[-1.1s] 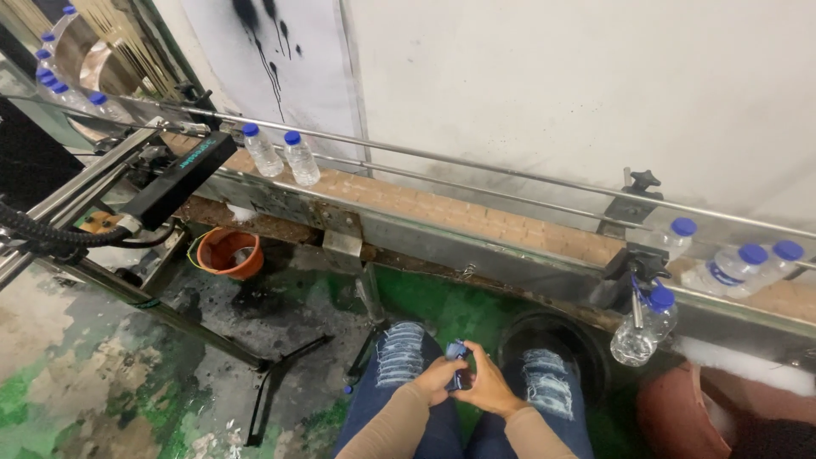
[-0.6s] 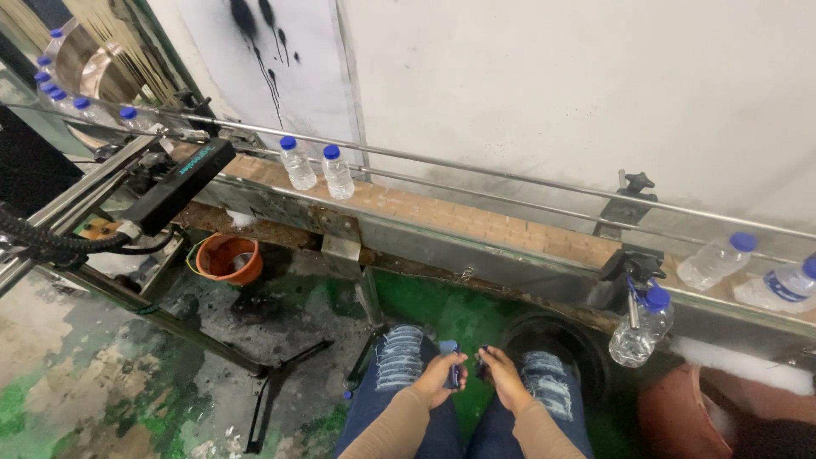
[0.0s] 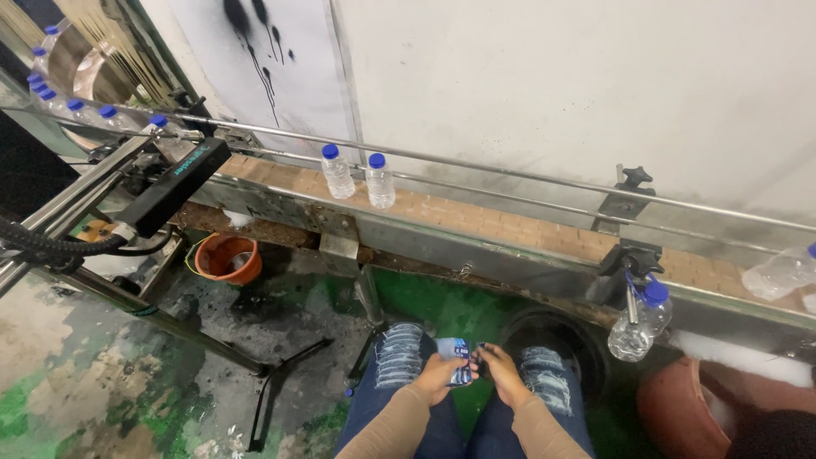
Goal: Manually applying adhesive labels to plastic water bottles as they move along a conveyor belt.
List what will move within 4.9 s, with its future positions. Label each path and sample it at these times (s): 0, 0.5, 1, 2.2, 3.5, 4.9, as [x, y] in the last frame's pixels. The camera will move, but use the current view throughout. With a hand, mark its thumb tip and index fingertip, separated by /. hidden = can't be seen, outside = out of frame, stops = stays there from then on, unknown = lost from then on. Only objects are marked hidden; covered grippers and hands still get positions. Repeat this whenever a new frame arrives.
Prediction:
blue bottle label: [481, 360] [482, 363] [484, 364] [548, 207] hidden outside
right hand: [480, 347]/[479, 344] [482, 346]/[476, 344] [483, 352]/[476, 345] [533, 202]/[537, 198] [471, 361]/[491, 342] [508, 339]/[504, 340]

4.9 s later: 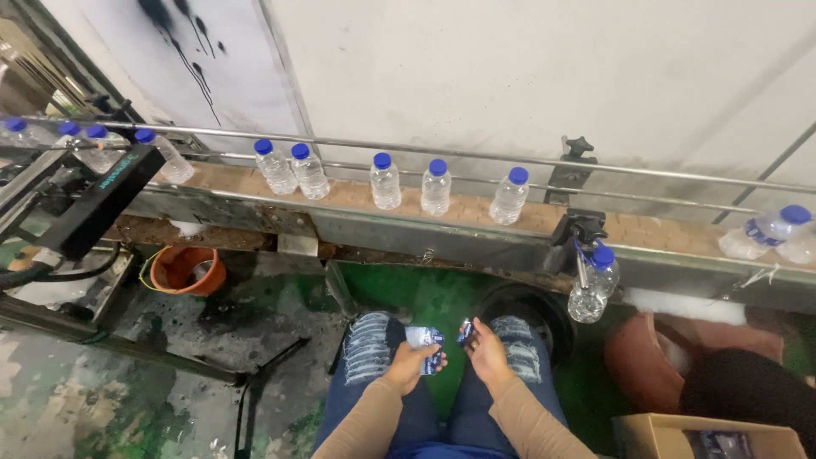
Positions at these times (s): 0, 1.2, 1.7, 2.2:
blue bottle label: [467, 333] [496, 176] hidden hidden
right hand: [473, 318]/[470, 320] [493, 184]/[492, 150] [519, 210]/[529, 157] [437, 339]/[440, 338]

